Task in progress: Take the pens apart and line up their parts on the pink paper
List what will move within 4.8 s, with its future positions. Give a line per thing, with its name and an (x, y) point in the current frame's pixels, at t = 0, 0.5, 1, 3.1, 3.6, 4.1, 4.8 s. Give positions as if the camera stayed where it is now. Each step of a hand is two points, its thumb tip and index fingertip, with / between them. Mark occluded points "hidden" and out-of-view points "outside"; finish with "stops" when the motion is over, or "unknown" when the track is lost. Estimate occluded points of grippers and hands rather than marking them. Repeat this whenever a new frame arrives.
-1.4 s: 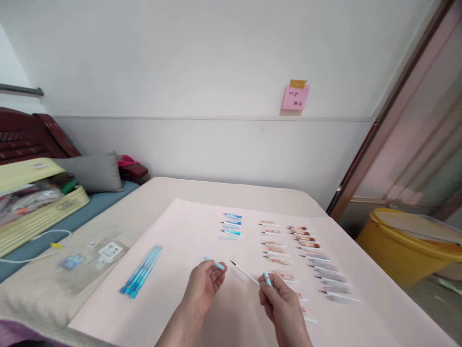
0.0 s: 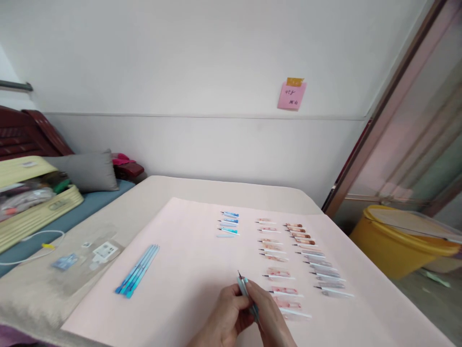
teal pen barrel: (250, 297) (233, 275) (234, 278) (228, 246) stops
light blue pen cap: (242, 289) (223, 276) (223, 276) (225, 256) stops
white pen refill: (246, 291) (228, 274) (228, 275) (226, 248) stops
teal pen barrel: (139, 278) (139, 278) (139, 278) (139, 278) (137, 281) (166, 281) (235, 283)
left hand: (257, 299)/(256, 291) (233, 273)/(230, 273) (234, 276)/(232, 275) (199, 256)/(198, 258) (174, 266)/(170, 253) (168, 263)/(170, 261) (229, 263)/(229, 268)
right hand: (246, 280)/(238, 285) (241, 283)/(239, 276) (234, 286)/(234, 277) unknown

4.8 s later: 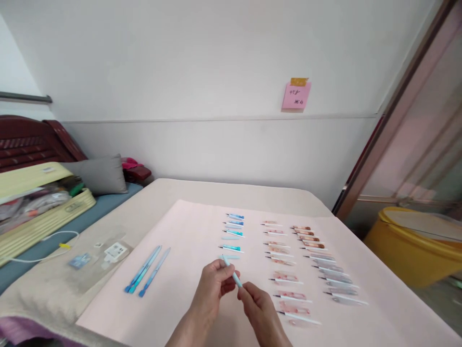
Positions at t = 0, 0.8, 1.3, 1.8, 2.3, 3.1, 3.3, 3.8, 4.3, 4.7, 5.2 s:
teal pen barrel: (240, 285) (248, 292) (246, 292) (249, 292) (250, 294) (261, 298) (262, 299) (241, 280) (235, 277) (227, 267) (229, 264)
light blue pen cap: (229, 265) (226, 257) (224, 256) (201, 250) (236, 276) (248, 287) (250, 289) (233, 278) (224, 276) (219, 270) (221, 272)
white pen refill: hidden (238, 277) (236, 275) (235, 275) (236, 274) (251, 289) (254, 294) (235, 277) (228, 275) (224, 267) (222, 270)
left hand: (233, 265)/(234, 270) (232, 266)/(234, 265) (230, 264)/(233, 261) (208, 252)/(206, 248) (243, 276)/(243, 282) (259, 293)/(263, 297) (262, 294)/(265, 297) (242, 276)/(243, 279) (236, 275)/(234, 275) (230, 281)/(226, 282) (231, 281)/(227, 281)
right hand: (238, 286)/(242, 302) (243, 288)/(244, 302) (242, 289)/(240, 296) (245, 289)/(236, 284) (248, 286)/(238, 279) (255, 282)/(253, 292) (253, 283)/(249, 293) (251, 282)/(249, 278) (239, 281)/(240, 277) (235, 271)/(232, 265) (237, 271)/(231, 259)

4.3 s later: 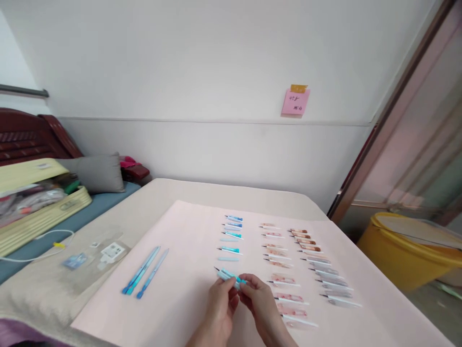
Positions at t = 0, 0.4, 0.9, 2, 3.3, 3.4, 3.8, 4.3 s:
teal pen barrel: (235, 279) (228, 269) (229, 266) (226, 267) (226, 271) stops
blue pen barrel: (149, 278) (149, 278) (149, 278) (149, 278) (149, 278) (149, 278) (151, 272) (244, 296)
left hand: (236, 277)/(234, 277) (230, 283)/(226, 284) (231, 283)/(227, 283) (229, 282)/(224, 276) (223, 275)/(221, 275) (214, 265)/(213, 264) (162, 264)/(162, 262) (234, 268)/(233, 273)
right hand: (240, 283)/(240, 279) (234, 273)/(232, 267) (237, 273)/(231, 261) (238, 275)/(230, 265) (238, 267)/(232, 272) (238, 269)/(232, 274) (235, 287)/(231, 291) (237, 276)/(232, 275)

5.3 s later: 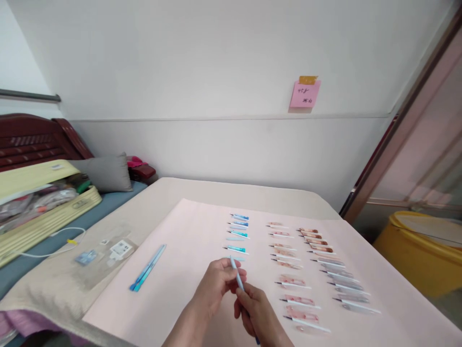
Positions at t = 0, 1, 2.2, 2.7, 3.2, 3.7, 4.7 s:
blue pen barrel: (248, 307) (247, 303) (253, 292) (254, 293) hidden hidden hidden
pale blue pen cap: (235, 269) (234, 268) (208, 254) (212, 257) (217, 268) stops
left hand: (238, 268)/(240, 266) (238, 266)/(238, 267) (208, 250)/(205, 251) (213, 252)/(211, 253) (217, 261)/(214, 262) (214, 259)/(212, 260) (214, 259)/(212, 260)
right hand: (236, 285)/(235, 299) (237, 287)/(236, 299) (245, 284)/(244, 295) (247, 285)/(249, 303) (266, 297)/(244, 273) (260, 291)/(247, 275) (260, 286)/(249, 270)

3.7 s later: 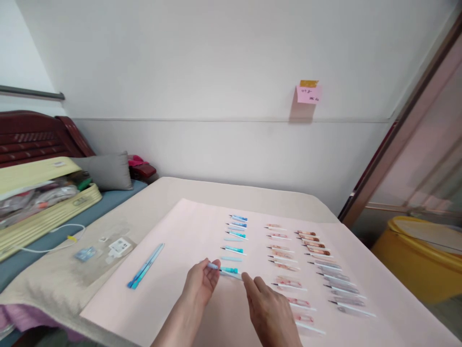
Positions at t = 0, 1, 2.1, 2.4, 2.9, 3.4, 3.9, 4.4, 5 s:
blue pen barrel: hidden hidden (259, 320) (262, 305) (256, 311) (239, 283) (233, 286) (234, 286) (244, 280)
pale blue pen cap: (213, 266) (213, 266) (221, 269) (247, 299) (246, 297) (230, 278) (223, 281) (223, 282) (237, 280)
white pen refill: (231, 275) (233, 271) (225, 268) (250, 297) (251, 301) (234, 279) (227, 282) (228, 283) (239, 277)
left hand: (211, 259)/(209, 260) (212, 258)/(210, 259) (225, 266)/(224, 264) (252, 294)/(253, 289) (257, 301)/(255, 293) (239, 276)/(237, 272) (234, 279)/(232, 275) (236, 284)/(234, 278) (193, 279)/(195, 276)
right hand: (256, 291)/(243, 274) (256, 286)/(246, 270) (246, 283)/(239, 279) (254, 277)/(252, 277) (249, 278)/(242, 285) (253, 277)/(247, 274) (236, 290)/(235, 283) (236, 291)/(236, 286) (249, 285)/(251, 282)

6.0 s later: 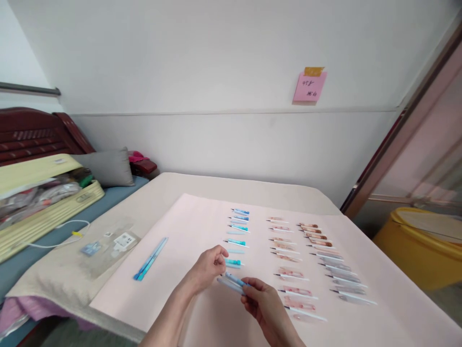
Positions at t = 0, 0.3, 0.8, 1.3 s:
left hand: (224, 268)/(229, 259) (225, 269)/(229, 260) (223, 255)/(223, 251) (235, 271)/(235, 270)

